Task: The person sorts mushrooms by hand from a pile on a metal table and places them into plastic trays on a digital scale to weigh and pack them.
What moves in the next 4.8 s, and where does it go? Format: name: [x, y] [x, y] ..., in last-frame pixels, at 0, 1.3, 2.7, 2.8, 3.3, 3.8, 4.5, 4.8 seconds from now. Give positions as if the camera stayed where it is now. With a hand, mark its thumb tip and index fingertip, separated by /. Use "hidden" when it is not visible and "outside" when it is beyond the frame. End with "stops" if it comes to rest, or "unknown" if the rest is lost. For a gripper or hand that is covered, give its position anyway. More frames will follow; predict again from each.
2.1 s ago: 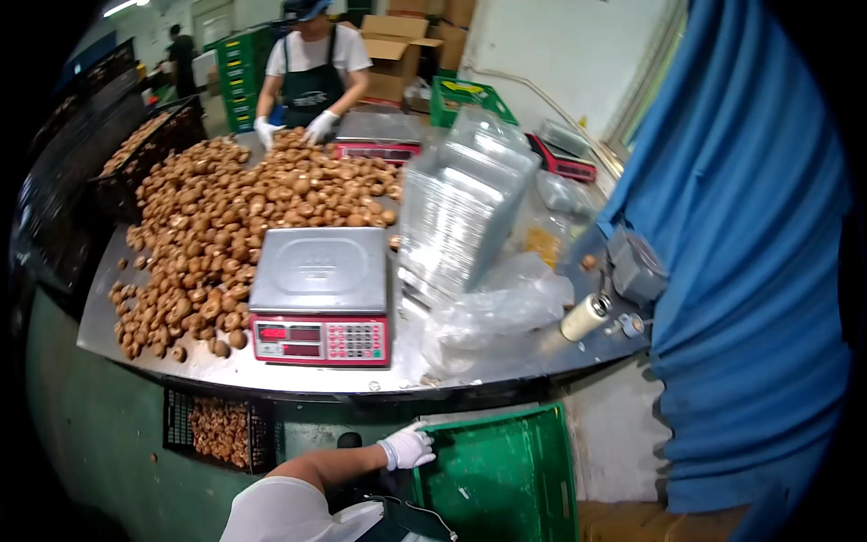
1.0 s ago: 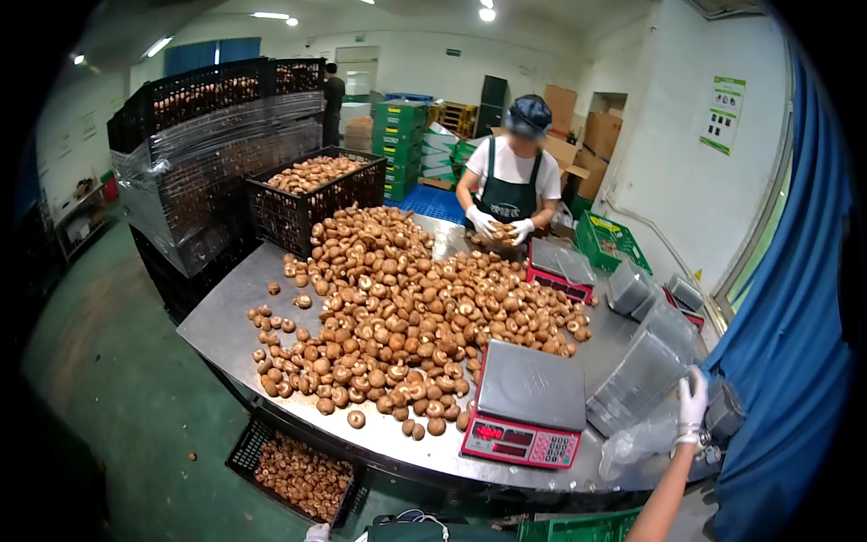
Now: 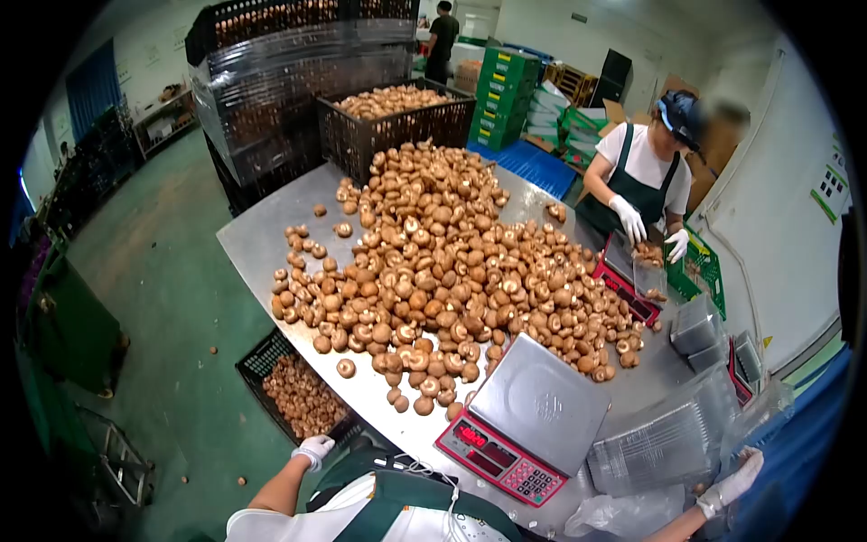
clear plastic clamshell tray: [756, 423] [552, 414] stops
small handful of mushrooms: hidden hidden hidden hidden hidden [330, 296] [325, 318] [324, 316]
left hand: [333, 442]/[330, 442] [294, 358]/[295, 344] [284, 343]/[293, 339] [274, 342]/[283, 338] [265, 328]/[262, 312] [307, 337]/[309, 317] [277, 288]/[276, 277] [275, 278]/[288, 281]
right hand: [743, 451]/[738, 447] [359, 344]/[369, 322] [321, 354]/[332, 329] [305, 353]/[316, 328] [334, 292]/[337, 275] [330, 301]/[331, 289] [331, 306]/[327, 302] [328, 306]/[322, 301]

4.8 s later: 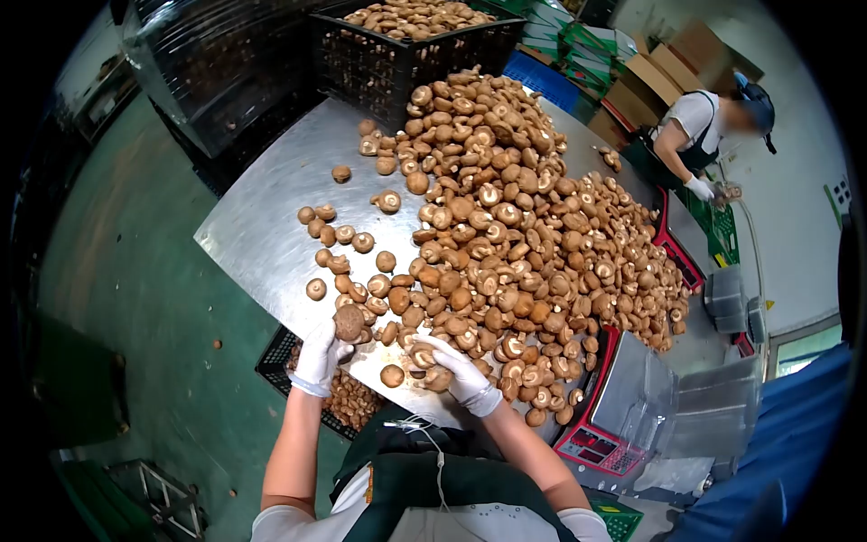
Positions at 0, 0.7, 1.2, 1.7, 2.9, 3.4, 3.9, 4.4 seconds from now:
small handful of mushrooms: [428, 366] [574, 408] [649, 422] stops
round brown mushroom: hidden hidden hidden [487, 371] [489, 365] [484, 380] [520, 394] hidden
left hand: [330, 320]/[346, 314] [350, 347]/[350, 334] [497, 398]/[509, 372] [429, 377]/[448, 359] [489, 350]/[500, 356] [489, 401]/[493, 383] [513, 410]/[527, 375] [362, 349]/[357, 326]
right hand: [434, 354]/[414, 340] [674, 407]/[675, 403] [631, 405]/[640, 393] [447, 403]/[445, 376] [533, 399]/[535, 382] [522, 407]/[535, 393] [542, 387]/[510, 381] [663, 415]/[668, 407]

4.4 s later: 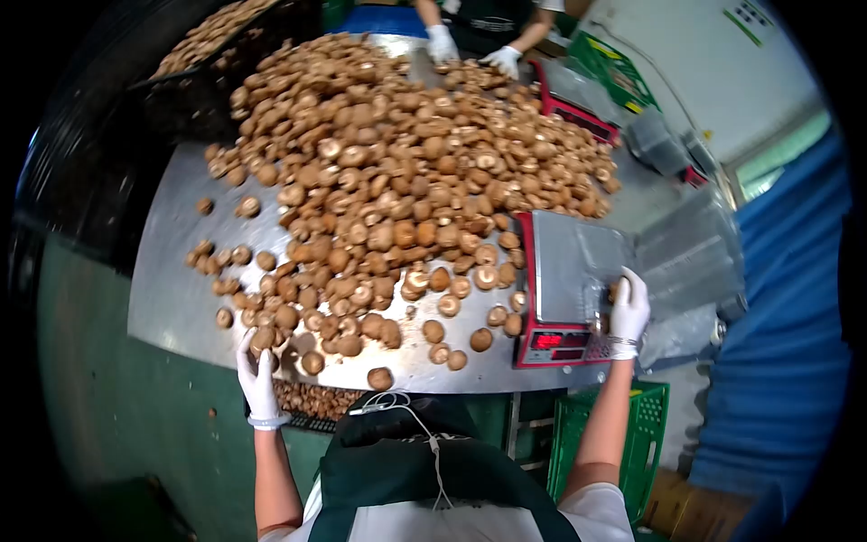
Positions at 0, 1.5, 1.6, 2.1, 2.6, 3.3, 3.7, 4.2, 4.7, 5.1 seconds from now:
brown mushroom: hidden hidden hidden hidden hidden hidden hidden hidden [334, 317] [316, 345]
brown mushroom: hidden hidden hidden hidden hidden hidden hidden hidden [427, 290] [411, 303]
left hand: [266, 352]/[255, 333] [267, 398]/[250, 379] [272, 388]/[254, 369] [338, 356]/[321, 327] [363, 264]/[351, 235] [290, 373]/[273, 351] [276, 366]/[259, 342] [348, 334]/[336, 301] [319, 308]/[333, 298] [309, 332]/[314, 333]
right hand: [622, 282]/[623, 271] [313, 368]/[292, 328] [323, 325]/[308, 285] [387, 344]/[377, 309] [382, 289]/[372, 253] [349, 316]/[349, 276] [413, 295]/[416, 258] [457, 316]/[464, 280] [418, 308]/[421, 285] [423, 293]/[416, 283]

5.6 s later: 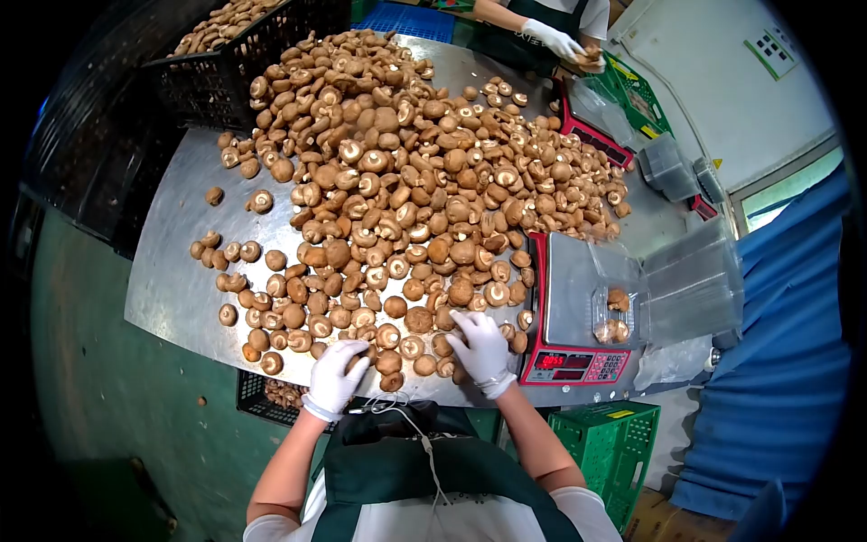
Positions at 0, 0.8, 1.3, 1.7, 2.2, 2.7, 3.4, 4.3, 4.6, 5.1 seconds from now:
brown mushroom: hidden hidden hidden hidden hidden [285, 343] [298, 344] [298, 370] [282, 375] hidden
brown mushroom: hidden hidden hidden hidden hidden [369, 284] [385, 297] [364, 330] hidden hidden
left hand: [367, 363]/[366, 349] [374, 390]/[370, 381] [310, 405]/[300, 400] [256, 402]/[235, 385] [298, 333]/[291, 308] [282, 340]/[279, 322] [297, 361]/[288, 328] [303, 382]/[280, 359] [294, 386]/[274, 364] [362, 355]/[348, 325]
right hand: [450, 338]/[456, 313] [397, 366]/[387, 328] [318, 404]/[286, 360] [287, 309]/[275, 269] [357, 364]/[333, 334] [376, 273]/[371, 257] [402, 275]/[378, 284] [365, 338]/[365, 311] [367, 376]/[349, 358] [403, 340]/[395, 349]

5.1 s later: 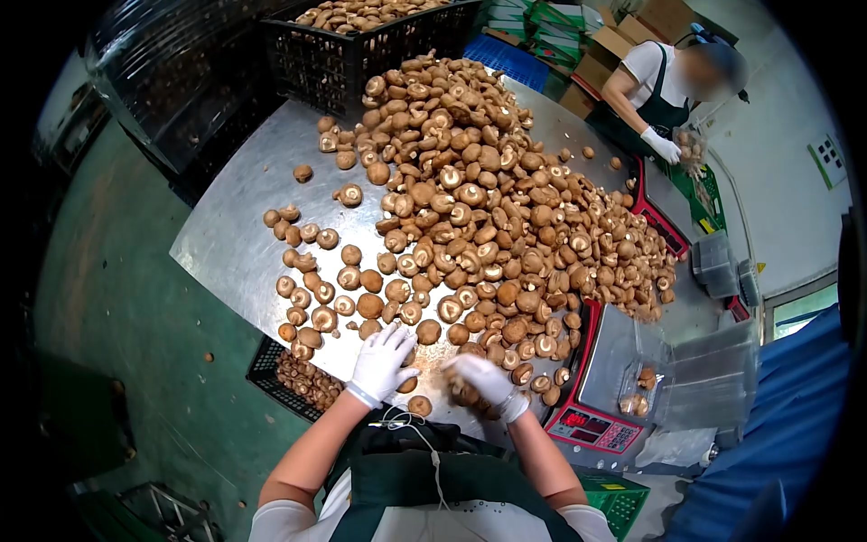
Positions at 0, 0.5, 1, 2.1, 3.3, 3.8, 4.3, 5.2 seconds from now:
left hand: [413, 368]/[409, 338] [348, 392]/[347, 368] [343, 392]/[341, 375] [358, 268]/[357, 256] [320, 252]/[315, 231] [383, 290]/[371, 250] [332, 331]/[314, 309] [337, 312]/[325, 286]
right hand: [459, 365]/[447, 372] [386, 399]/[380, 373] [449, 380]/[437, 379] [399, 335]/[393, 273] [402, 238]/[416, 194] [384, 291]/[395, 251] [383, 370]/[372, 337] [444, 268]/[434, 258]

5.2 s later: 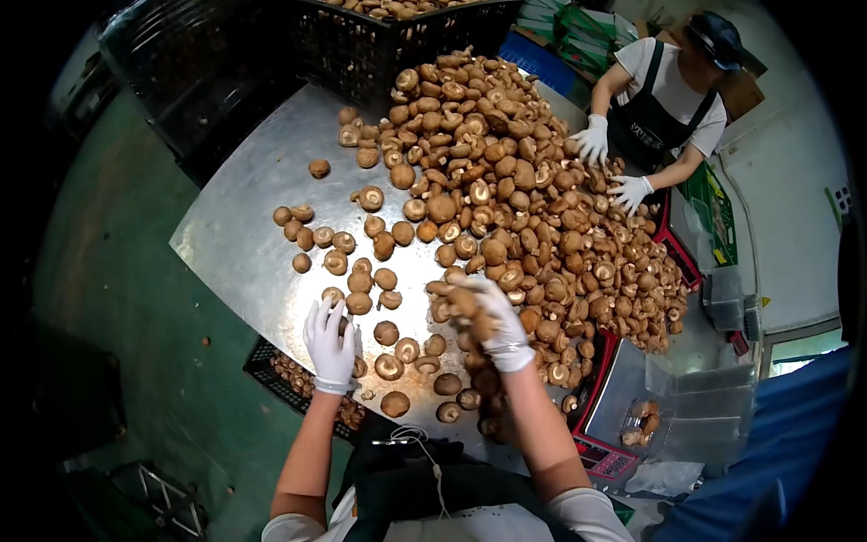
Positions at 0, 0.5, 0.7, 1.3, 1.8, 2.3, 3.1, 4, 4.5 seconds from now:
pair of brown mushrooms: hidden [353, 298] [303, 302] [356, 272] [426, 316] [662, 408] hidden hidden hidden
large handful of mushrooms: hidden [470, 336] [485, 345] [383, 280] [496, 330] [688, 423] [638, 427] stops
brown mushroom: hidden hidden hidden hidden hidden hidden hidden [643, 414] [602, 426]
left hand: [350, 329]/[340, 301] [359, 307]/[353, 282] [284, 297]/[309, 289] [365, 290]/[369, 264] [410, 290]/[444, 293] [672, 394]/[673, 385] [622, 413]/[624, 414] [643, 416]/[656, 401] [613, 402]/[612, 410]
right hand: [473, 298]/[462, 284] [465, 356]/[465, 328] [479, 354]/[477, 325] [379, 302]/[378, 285] [536, 322]/[489, 317] [699, 435]/[687, 412] [655, 453]/[674, 419] [688, 432]/[682, 409] [687, 412]/[681, 397]

